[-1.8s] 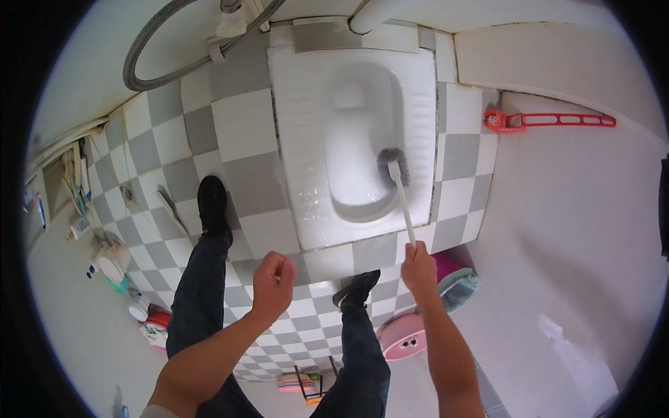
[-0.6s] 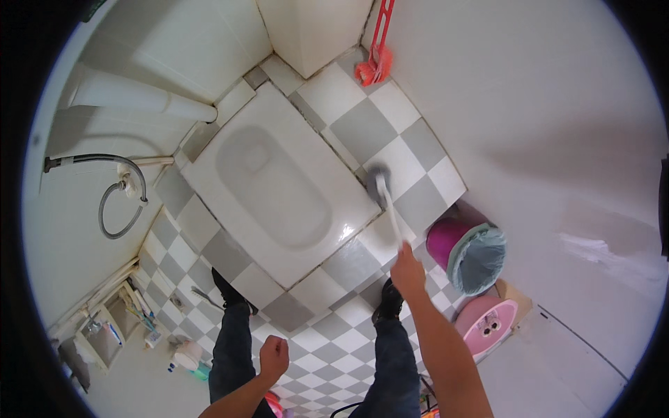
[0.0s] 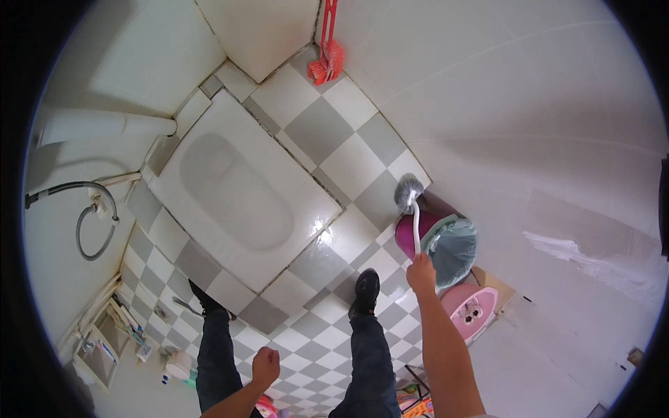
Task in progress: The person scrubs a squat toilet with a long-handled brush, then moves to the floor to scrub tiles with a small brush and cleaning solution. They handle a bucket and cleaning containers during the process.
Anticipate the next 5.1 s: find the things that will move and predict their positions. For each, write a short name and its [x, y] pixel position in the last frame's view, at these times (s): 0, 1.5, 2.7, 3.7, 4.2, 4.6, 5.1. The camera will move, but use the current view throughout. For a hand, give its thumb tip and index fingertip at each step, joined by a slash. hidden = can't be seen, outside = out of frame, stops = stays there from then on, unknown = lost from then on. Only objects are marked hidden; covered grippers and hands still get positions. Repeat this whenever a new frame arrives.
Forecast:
white long-handled toilet brush with grey bristles: [415, 214] [413, 156] [380, 164] [255, 122] [368, 145] [348, 117] [290, 124]
left hand: [277, 351]/[274, 355] [291, 346]/[288, 350] [285, 352]/[283, 357] stops
right hand: [414, 254]/[417, 250] [433, 197]/[431, 178] [410, 204]/[413, 187] [307, 160]/[311, 144] [398, 185]/[403, 173] [378, 164]/[385, 153] [347, 165]/[353, 152]

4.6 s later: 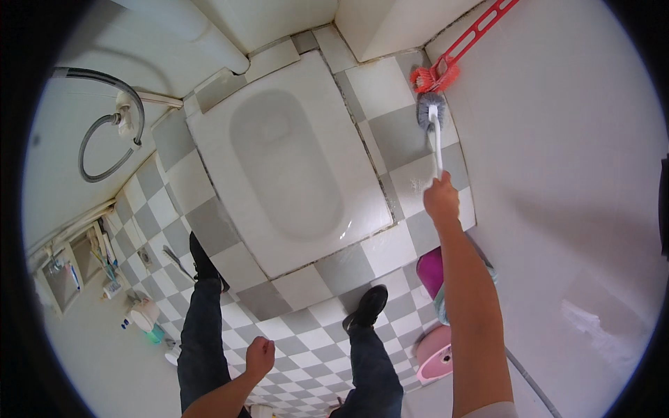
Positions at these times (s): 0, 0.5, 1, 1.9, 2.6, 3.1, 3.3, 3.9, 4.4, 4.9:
white long-handled toilet brush with grey bristles: [436, 138] [382, 121] [386, 205] [342, 114] [218, 205] [266, 280] [259, 262] [242, 268] stops
left hand: [272, 344]/[268, 348] [274, 343]/[270, 347] [276, 342]/[273, 346] [275, 324]/[274, 326] [237, 315]/[237, 317] [223, 321]/[225, 326] [237, 336]/[238, 338] [281, 385]/[281, 381] [224, 375]/[226, 370] [166, 370]/[168, 370]
right hand: [432, 189]/[440, 181] [406, 180]/[414, 169] [407, 251]/[415, 242] [389, 177]/[399, 163] [268, 251]/[278, 240] [309, 318]/[317, 313] [308, 304]/[308, 285] [353, 340]/[358, 329] [340, 417]/[344, 412] [317, 398]/[319, 392]

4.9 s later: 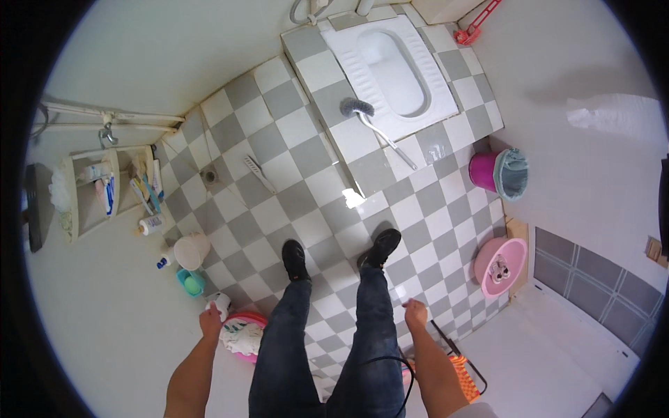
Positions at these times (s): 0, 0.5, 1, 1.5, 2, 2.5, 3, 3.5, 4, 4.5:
small white scrub brush: [259, 173] [259, 173] [259, 173] [257, 182] [238, 203] [282, 228] [331, 328] [336, 330] [289, 284] [282, 290]
left hand: [218, 303]/[219, 307] [275, 281]/[269, 276] [292, 280]/[285, 269] [264, 283]/[256, 276] [301, 282]/[296, 279] [348, 342]/[347, 338] [376, 342]/[373, 338] [368, 350]/[366, 344] [326, 335]/[319, 334] [316, 343]/[309, 343]
right hand: [409, 305]/[408, 302] [385, 263]/[385, 252] [290, 182]/[293, 176] [272, 188]/[279, 185] [265, 206]/[266, 208] [301, 224]/[303, 223] [343, 321]/[346, 319] [354, 324]/[350, 320] [285, 271]/[283, 271] [273, 272]/[271, 275]

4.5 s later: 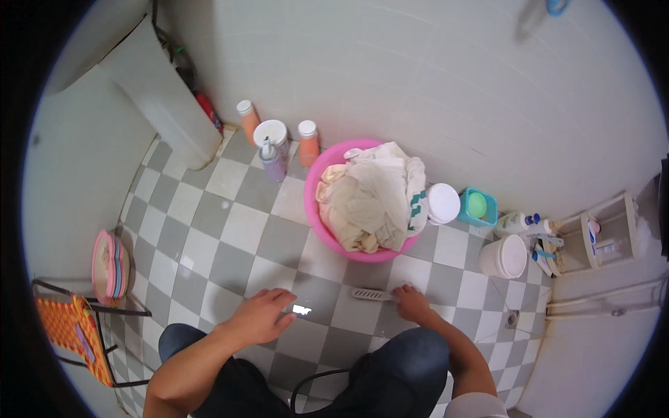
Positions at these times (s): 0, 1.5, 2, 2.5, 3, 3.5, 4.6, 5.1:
small white scrub brush: [376, 296] hidden hidden hidden [363, 318] [397, 298] [450, 270] [450, 270]
pink basin filled with laundry: [366, 200] [224, 300] [176, 405] [168, 417] [153, 416] outside stops
left hand: [297, 318]/[298, 296] [215, 344]/[226, 340] outside outside outside [117, 360]/[120, 359] [248, 201]/[254, 189] [251, 214]/[259, 200]
right hand: [403, 304]/[399, 293] [286, 284]/[281, 283] [190, 379]/[195, 377] [169, 397]/[173, 383] [327, 268]/[332, 259] [411, 298]/[409, 295] [487, 237]/[481, 236] [509, 265]/[501, 265]

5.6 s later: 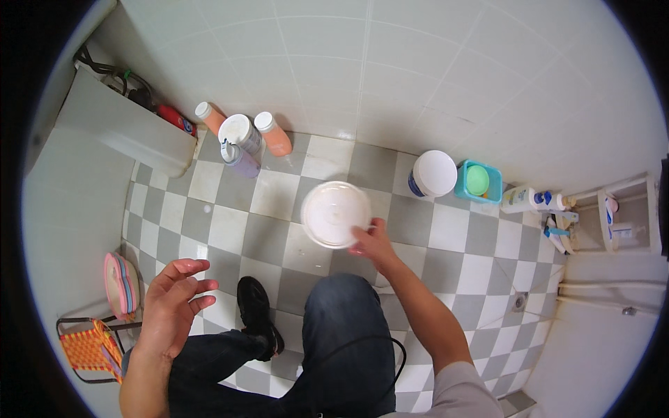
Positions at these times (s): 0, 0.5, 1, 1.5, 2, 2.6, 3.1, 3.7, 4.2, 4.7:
small white bucket of detergent powder: [337, 217] [243, 247] [228, 258] stops
round white bucket lid: [336, 215] [241, 247] [226, 247] [194, 254] [208, 265] [201, 263] stops
left hand: [193, 280]/[196, 266] [256, 286]/[253, 267] [240, 276]/[236, 271] [208, 269]/[204, 268] [220, 270]/[215, 263] [255, 250]/[252, 236] [245, 259]/[246, 249] [243, 265]/[243, 263] [245, 257]/[245, 251] [235, 267]/[238, 261]
right hand: [353, 227]/[365, 223] [268, 254]/[275, 246] [383, 288]/[386, 272] [392, 289]/[388, 277] [393, 295]/[394, 291] [395, 296]/[392, 291] [393, 296]/[391, 293] [402, 290]/[402, 287] [398, 289]/[399, 287] [386, 296]/[384, 292]

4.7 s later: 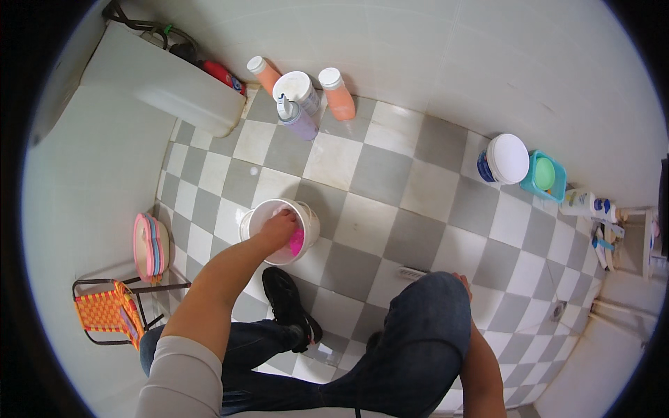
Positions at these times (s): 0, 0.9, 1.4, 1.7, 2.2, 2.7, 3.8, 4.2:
small white scrub brush: [414, 275] [414, 275] [414, 275] [414, 275] [408, 208] [407, 236] [422, 212] [426, 213]
left hand: [289, 233]/[292, 227] [282, 225]/[289, 220] [357, 200]/[366, 191] [366, 190]/[362, 193] [308, 240]/[302, 243] [298, 234]/[296, 233] [321, 244]/[305, 207] [317, 245]/[311, 211]
right hand: [444, 285]/[442, 281] [446, 286]/[445, 280] [448, 286]/[446, 280] [450, 286]/[450, 280] [416, 230]/[424, 230] [414, 250]/[419, 255] [422, 229]/[427, 236] [429, 232]/[433, 241]

